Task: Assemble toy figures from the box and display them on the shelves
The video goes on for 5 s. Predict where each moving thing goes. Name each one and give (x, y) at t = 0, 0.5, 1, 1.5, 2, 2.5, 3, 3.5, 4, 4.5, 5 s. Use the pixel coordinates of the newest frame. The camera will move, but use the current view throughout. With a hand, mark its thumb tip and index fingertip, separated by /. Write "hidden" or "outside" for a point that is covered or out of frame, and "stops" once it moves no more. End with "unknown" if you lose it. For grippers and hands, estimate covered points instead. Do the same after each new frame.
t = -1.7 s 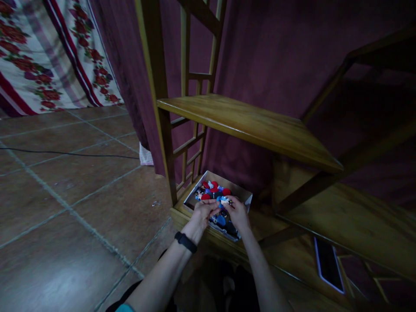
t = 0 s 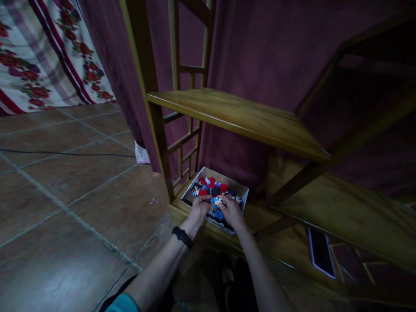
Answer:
small blue and white toy figure: (217, 201) (215, 197) (218, 198) (220, 190) (219, 196) (217, 192) (220, 192) (219, 192) (221, 195) (221, 194) (222, 191)
left hand: (215, 205)/(213, 198) (214, 202)/(211, 196) (216, 199)/(213, 193) (218, 192)/(217, 186) (215, 196)/(214, 194) (213, 194)/(212, 192) (220, 197)/(217, 193) (218, 196)/(216, 192) (219, 196)/(219, 192) stops
right hand: (219, 204)/(215, 197) (220, 200)/(218, 195) (220, 200)/(219, 194) (223, 196)/(223, 189) (220, 197)/(219, 193) (223, 195)/(222, 193) (226, 195)/(226, 195) (226, 195)/(226, 193) (226, 196)/(227, 194) (227, 195)/(227, 194) (230, 193)/(228, 191)

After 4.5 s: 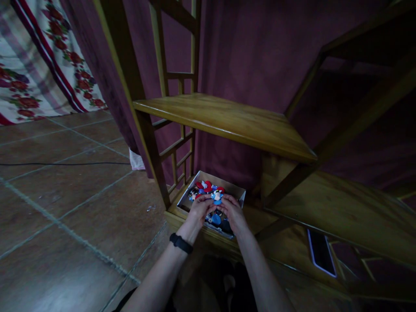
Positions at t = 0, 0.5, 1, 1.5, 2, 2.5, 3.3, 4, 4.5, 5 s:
left hand: (215, 201)/(213, 197) (216, 198)/(214, 194) (218, 199)/(218, 195) (219, 201)/(219, 197) (219, 203)/(220, 198) (215, 198)/(214, 198) (214, 201)/(213, 200) (216, 201)/(214, 199) (220, 204)/(217, 199) (222, 206)/(218, 198)

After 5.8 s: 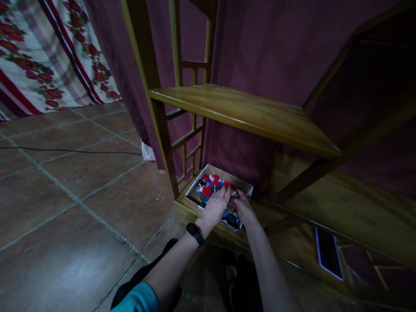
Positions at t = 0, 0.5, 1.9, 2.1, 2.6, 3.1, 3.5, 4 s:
small blue and white toy figure: (233, 193) (234, 194) (225, 192) (225, 192) (225, 192) (224, 192) (225, 190) (225, 188)
left hand: (224, 202)/(233, 188) (227, 202)/(235, 192) (228, 199)/(222, 191) (227, 199)/(221, 191) (222, 196)/(220, 191) (221, 192)/(219, 189) (220, 190)/(219, 187) (223, 191)/(219, 185)

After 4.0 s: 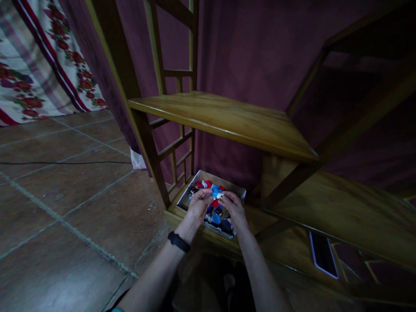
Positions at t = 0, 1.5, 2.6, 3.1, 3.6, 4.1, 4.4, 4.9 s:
left hand: (215, 198)/(211, 192) (214, 199)/(213, 200) (220, 204)/(216, 198) (219, 204)/(215, 198) (216, 203)/(213, 198) (219, 205)/(214, 196) (218, 205)/(213, 196) (214, 196)/(213, 196)

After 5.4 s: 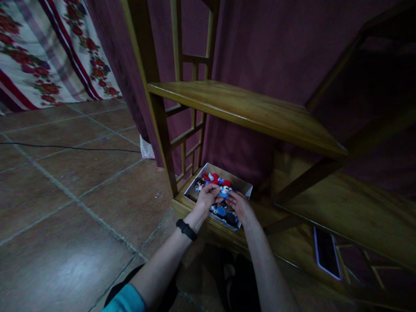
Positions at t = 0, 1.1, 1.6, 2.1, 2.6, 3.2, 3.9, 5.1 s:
left hand: (223, 188)/(221, 190) (219, 190)/(218, 189) (218, 191)/(215, 188) (221, 191)/(218, 188) (218, 191)/(217, 189) (219, 191)/(218, 188) (227, 197)/(224, 189) (220, 201)/(225, 189)

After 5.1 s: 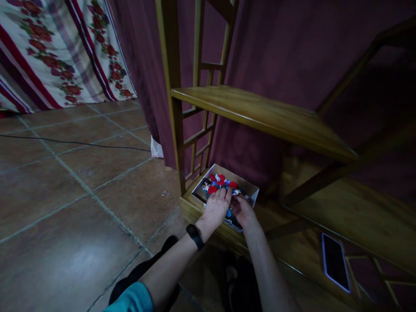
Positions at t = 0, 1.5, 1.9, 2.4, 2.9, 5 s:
small blue and white toy figure: (235, 193) (232, 191) (228, 189) (226, 187) (226, 185) (232, 188)
left hand: (227, 201)/(232, 189) (230, 198)/(232, 189) (229, 192)/(226, 188) (229, 193)/(230, 184) (229, 192)/(229, 178) unknown
right hand: (232, 196)/(236, 194) (233, 195)/(235, 192) (233, 192)/(236, 186) (228, 194)/(232, 187) (232, 191)/(233, 185) (234, 191)/(233, 189)

